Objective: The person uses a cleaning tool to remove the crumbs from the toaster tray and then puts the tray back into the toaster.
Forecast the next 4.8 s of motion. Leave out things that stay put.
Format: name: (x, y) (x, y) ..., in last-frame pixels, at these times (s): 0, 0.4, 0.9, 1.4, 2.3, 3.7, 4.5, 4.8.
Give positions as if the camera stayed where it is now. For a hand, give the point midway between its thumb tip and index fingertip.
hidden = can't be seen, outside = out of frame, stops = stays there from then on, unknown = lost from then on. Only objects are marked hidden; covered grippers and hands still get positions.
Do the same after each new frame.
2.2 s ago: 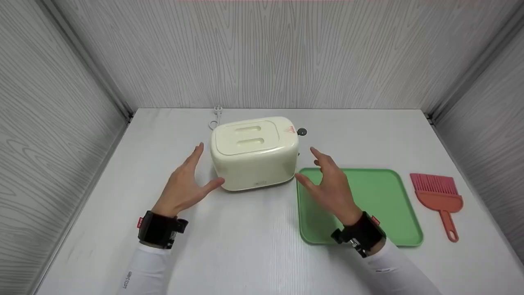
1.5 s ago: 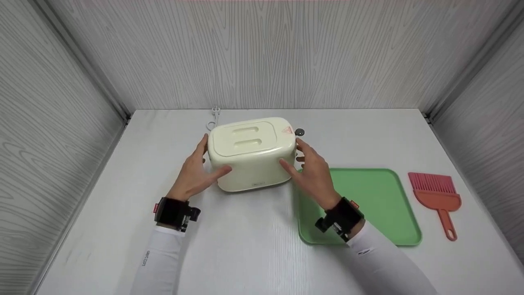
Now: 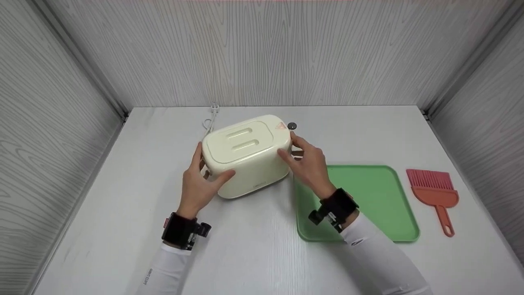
cream toaster: (247, 155) (246, 158) (246, 161) (246, 164) (246, 165) (247, 169) stops
left hand: (213, 152) (214, 159) (216, 167) (215, 174) (210, 154) (219, 168) (230, 177) (233, 179)
right hand: (280, 137) (281, 137) (282, 137) (281, 137) (278, 157) (267, 159) (270, 147) (270, 146)

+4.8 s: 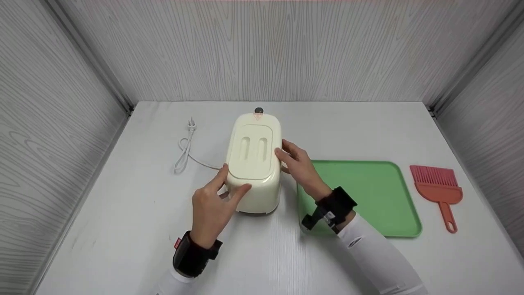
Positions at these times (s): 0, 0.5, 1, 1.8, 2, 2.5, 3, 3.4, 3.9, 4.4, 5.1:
right hand: (274, 140) (274, 136) (277, 147) (276, 189) (274, 196) (268, 206) (260, 207) (257, 203) stops

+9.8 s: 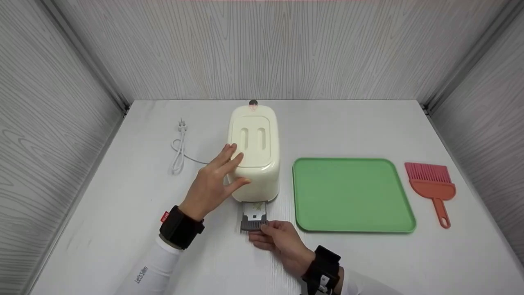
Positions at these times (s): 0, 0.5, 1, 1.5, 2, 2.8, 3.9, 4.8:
metal crumb tray with gray handle: (254, 216) (254, 218) (254, 220) (254, 222) (255, 226) (256, 229) (256, 234) (257, 240)
right hand: (255, 223) (256, 226) (255, 231) (255, 236) (256, 241) (257, 248) (262, 259) (266, 272)

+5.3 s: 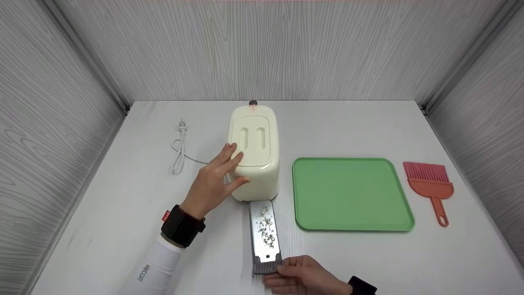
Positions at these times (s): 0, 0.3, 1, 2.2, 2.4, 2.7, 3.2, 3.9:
metal crumb tray with gray handle: (265, 236) (271, 235) (292, 223) (311, 188) (312, 184) (314, 179) (316, 167) (317, 166)
left hand: (242, 163) (242, 163) (242, 163) (242, 162) (244, 162) (262, 177) (295, 189) (304, 184)
right hand: (275, 267) (282, 266) (298, 253) (313, 213) (314, 209) (315, 204) (316, 191) (317, 189)

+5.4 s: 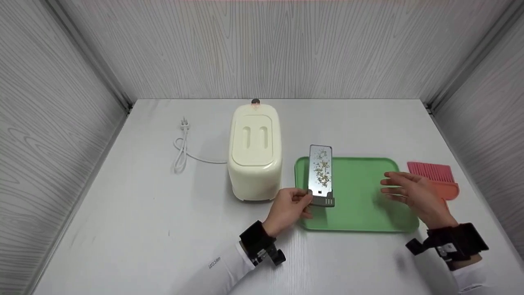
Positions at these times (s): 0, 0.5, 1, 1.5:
right hand: (382, 171) (417, 171) (441, 181) (438, 191)

